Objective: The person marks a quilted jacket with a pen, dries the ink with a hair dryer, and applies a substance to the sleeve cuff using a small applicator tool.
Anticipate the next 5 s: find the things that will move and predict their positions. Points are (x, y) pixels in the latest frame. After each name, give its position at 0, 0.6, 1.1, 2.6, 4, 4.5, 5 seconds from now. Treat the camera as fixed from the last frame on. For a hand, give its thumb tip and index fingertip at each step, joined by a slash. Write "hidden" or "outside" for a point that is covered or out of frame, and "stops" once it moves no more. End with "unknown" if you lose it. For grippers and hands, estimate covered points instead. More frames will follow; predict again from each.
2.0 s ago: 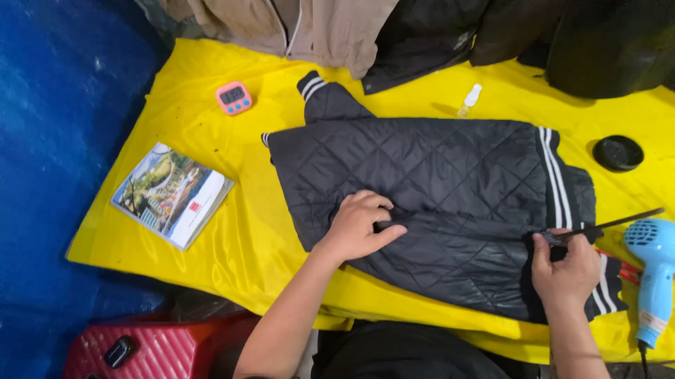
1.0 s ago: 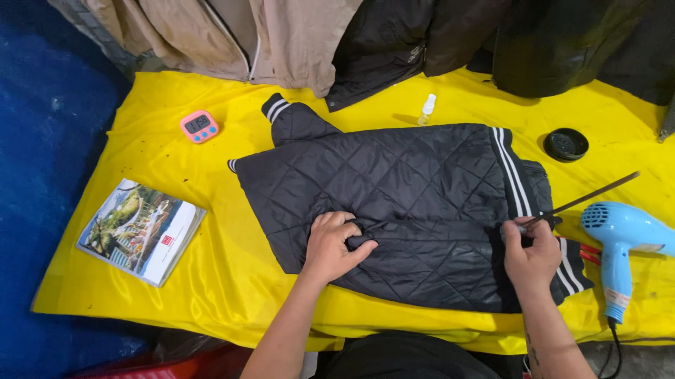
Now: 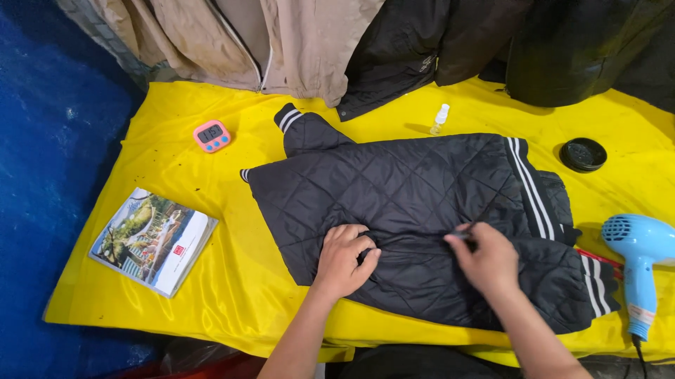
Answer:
thin applicator stick with cloth tip: (480, 219) (470, 218) (435, 230) (442, 220) (450, 267) (499, 257) (561, 239)
left hand: (379, 250)/(374, 253) (381, 253)/(374, 250) (381, 256)/(377, 250) (376, 247)/(381, 240) stops
right hand: (449, 238)/(461, 230) (433, 241)/(442, 237) (406, 253)/(412, 249) (399, 241)/(406, 236) (406, 280)/(410, 272) (457, 261)/(467, 256) (489, 247)/(500, 244)

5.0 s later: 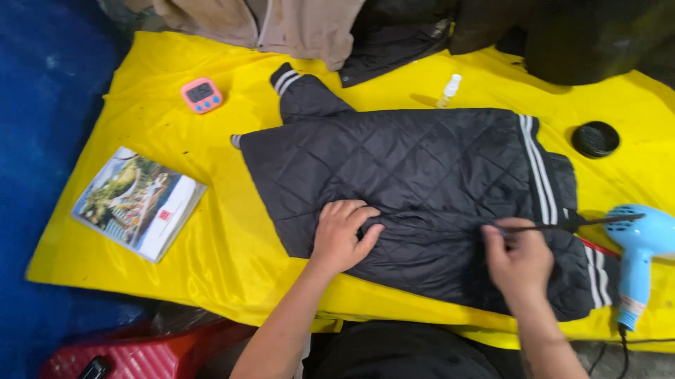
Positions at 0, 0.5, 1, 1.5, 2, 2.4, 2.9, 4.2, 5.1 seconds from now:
thin applicator stick with cloth tip: (564, 224) (519, 214) (438, 223) (441, 208) (482, 185) (462, 198) (431, 205) (467, 194) (537, 228)
right hand: (488, 228)/(499, 226) (469, 222)/(477, 218) (395, 236)/(400, 229) (389, 226)/(394, 221) (422, 208)/(428, 203) (420, 219)/(428, 215) (386, 226)/(393, 219) (421, 218)/(429, 213) (501, 226)/(507, 224)

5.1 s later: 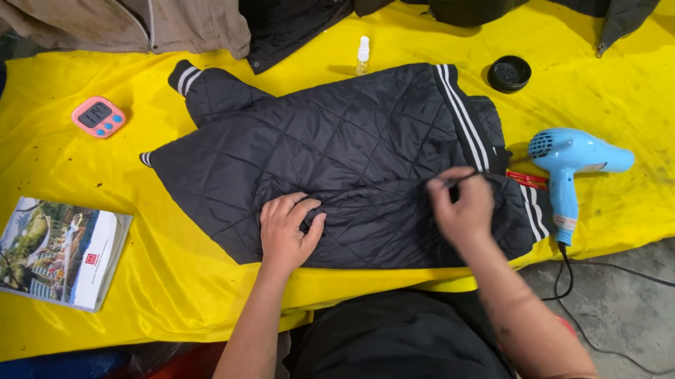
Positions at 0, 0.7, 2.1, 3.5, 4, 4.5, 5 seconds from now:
thin applicator stick with cloth tip: (470, 176) (457, 208) (478, 118) (484, 114) stops
left hand: (323, 215)/(320, 205) (323, 213)/(321, 204) (334, 207)/(332, 178) (427, 252)/(423, 201) (403, 238)/(390, 190) (404, 239)/(391, 190) (380, 247)/(371, 196)
right hand: (435, 183)/(441, 180) (395, 217)/(402, 213) (464, 163)/(504, 117) (434, 209)/(452, 171) (433, 211)/(459, 170) (454, 223)/(496, 169) (399, 237)/(411, 189)

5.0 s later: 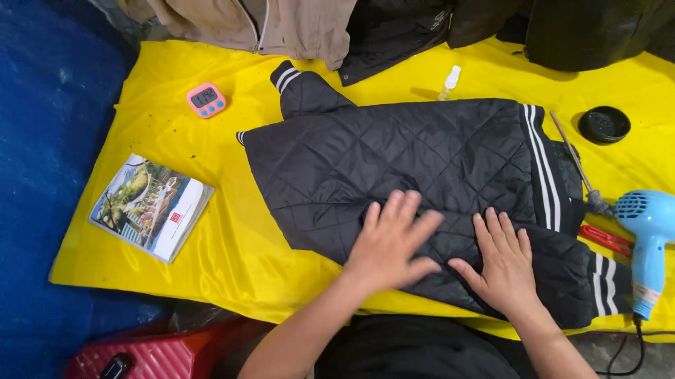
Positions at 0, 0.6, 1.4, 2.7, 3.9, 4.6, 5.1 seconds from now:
light blue hair dryer: (650, 221) (650, 221) (650, 221) (650, 221) outside (638, 264) (571, 255)
left hand: (437, 266)/(438, 214) (413, 243)/(403, 198) (370, 207)/(363, 204) (361, 205)/(362, 198) (416, 232)/(407, 207) (476, 267)/(481, 223) (381, 229)/(360, 190)
right hand: (453, 262)/(476, 217) (453, 256)/(474, 208) (374, 258)/(379, 211) (606, 247)/(667, 228) outside (618, 331)/(603, 302) (561, 314)/(549, 293)

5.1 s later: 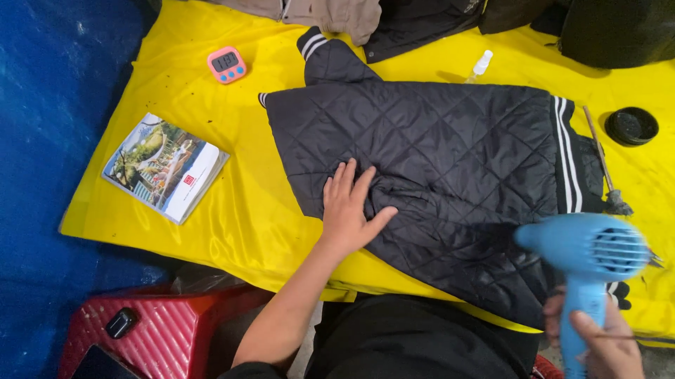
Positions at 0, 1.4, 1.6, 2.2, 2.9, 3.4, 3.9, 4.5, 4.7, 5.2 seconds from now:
light blue hair dryer: (586, 253) (569, 240) (549, 236) (568, 230) (564, 218) (558, 221) (491, 239) (491, 256) (553, 253) (540, 265)
left hand: (396, 212)/(378, 171) (379, 208)/(379, 180) stops
right hand: (569, 310)/(557, 290) (546, 300)/(538, 273) (533, 306)/(519, 273) (548, 294)/(534, 264) (535, 283)/(523, 253) (529, 281)/(516, 254) (503, 304)/(481, 271) (509, 318)/(486, 286) (555, 320)/(537, 288) (547, 334)/(525, 296)

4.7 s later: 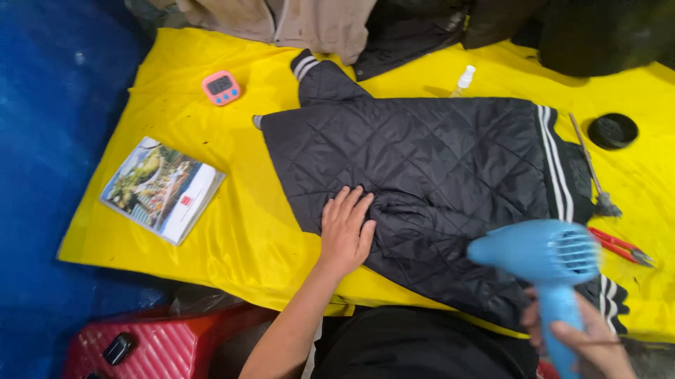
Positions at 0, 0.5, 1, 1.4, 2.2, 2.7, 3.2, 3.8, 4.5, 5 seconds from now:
light blue hair dryer: (543, 259) (524, 272) (518, 239) (573, 231) (593, 250) (580, 265) (603, 276) outside (594, 296) (581, 276)
left hand: (371, 220)/(372, 195) (372, 221)/(371, 195) (373, 222)/(373, 197) (372, 222)/(372, 197) (372, 222)/(372, 197) (373, 223)/(373, 197) (372, 222)/(371, 197) (481, 291)/(489, 250) (476, 287)/(476, 268) (473, 287)/(471, 274)
right hand: (550, 326)/(532, 294) (542, 341)/(519, 303) (540, 310)/(506, 273) (561, 293)/(552, 259) (560, 313)/(563, 281) (565, 331)/(563, 310) (604, 346)/(608, 324) outside (615, 369)/(612, 349) (601, 341)/(593, 322)

